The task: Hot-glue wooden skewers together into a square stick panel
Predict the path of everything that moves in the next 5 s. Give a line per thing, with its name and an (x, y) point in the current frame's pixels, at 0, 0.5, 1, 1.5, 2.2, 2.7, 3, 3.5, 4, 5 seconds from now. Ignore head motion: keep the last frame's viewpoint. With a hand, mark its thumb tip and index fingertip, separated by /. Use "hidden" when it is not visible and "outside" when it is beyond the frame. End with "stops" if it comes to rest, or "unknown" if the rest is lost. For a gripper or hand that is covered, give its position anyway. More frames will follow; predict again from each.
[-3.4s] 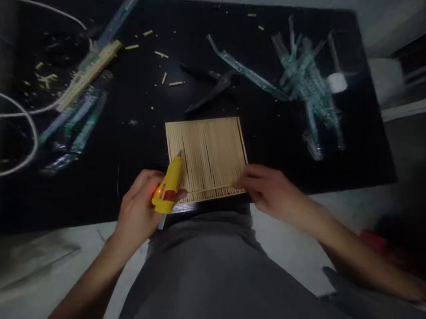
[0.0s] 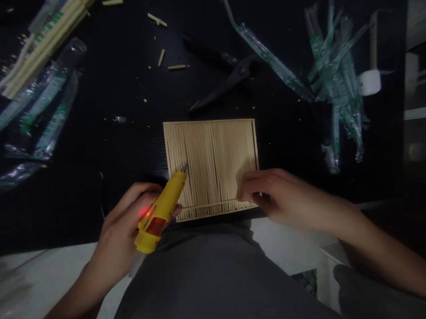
yellow hot glue gun: (162, 211) (161, 210) (161, 210) (162, 209) (161, 210) (161, 209) (161, 209) (160, 209) (161, 210) (160, 201)

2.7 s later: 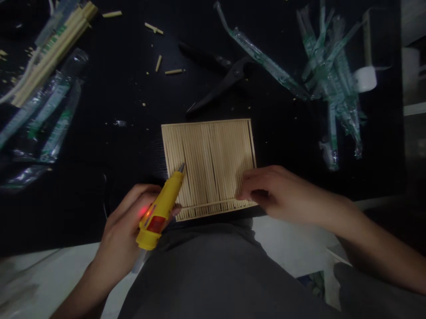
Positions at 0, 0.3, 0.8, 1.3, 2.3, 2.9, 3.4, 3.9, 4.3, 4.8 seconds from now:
yellow hot glue gun: (160, 209) (161, 209) (160, 209) (161, 209) (159, 201) (161, 204) (158, 199) (156, 198) (159, 201) (164, 204)
left hand: (176, 210)/(169, 205) (177, 210)/(170, 204) (175, 209)/(170, 203) (175, 209)/(171, 204) (176, 209)/(167, 207) (175, 210)/(167, 206) (174, 206)/(164, 204) (171, 203)/(164, 203) (180, 210)/(165, 207) (182, 213)/(170, 206)
right hand: (254, 194)/(241, 206) (254, 194)/(241, 206) (254, 194)/(241, 206) (254, 193)/(240, 205) (250, 192)/(241, 203) (252, 194)/(243, 206) (249, 192)/(234, 198) (247, 191)/(232, 195) (248, 197)/(233, 202) (250, 199)/(234, 204)

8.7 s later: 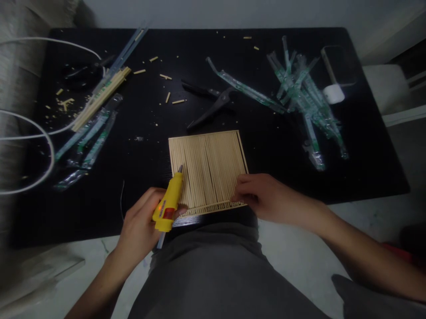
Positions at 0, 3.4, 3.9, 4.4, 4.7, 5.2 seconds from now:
yellow hot glue gun: (170, 201) (142, 184) (142, 181) (141, 180) (139, 179) (145, 179)
single wooden skewer: (209, 205) (212, 168) (212, 168) (212, 168) (212, 168) (217, 170)
left hand: (181, 209)/(173, 205) (164, 186)/(158, 190) (164, 184)/(158, 187) (161, 181)/(156, 186) (159, 179)/(156, 185) (162, 183)/(159, 185)

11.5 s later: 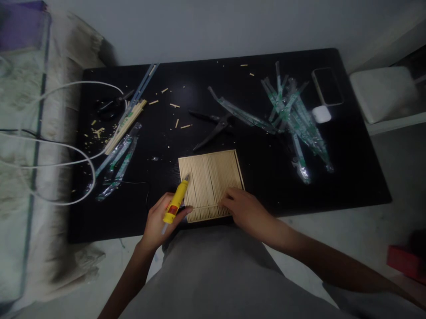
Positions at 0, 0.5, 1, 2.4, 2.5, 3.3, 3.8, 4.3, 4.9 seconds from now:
yellow hot glue gun: (176, 201) (175, 201) (176, 201) (177, 201) (177, 201) (176, 201) (177, 201) (175, 201) (168, 196)
single wooden skewer: (209, 206) (209, 207) (209, 208) (209, 207) (209, 207) (209, 207) (209, 206) (207, 201) (213, 182)
left hand: (189, 208)/(180, 206) (189, 208)/(181, 205) (189, 208)/(181, 205) (188, 209)/(181, 207) (188, 209)/(180, 207) (189, 208)/(181, 206) (188, 208)/(181, 206) (188, 205)/(180, 205) (181, 200)/(175, 200)
right hand: (236, 205)/(223, 210) (236, 206)/(223, 210) (236, 206)/(223, 210) (236, 205)/(223, 209) (236, 206)/(223, 209) (236, 206)/(223, 209) (236, 206)/(222, 209) (229, 198)/(221, 202) (235, 168)/(231, 168)

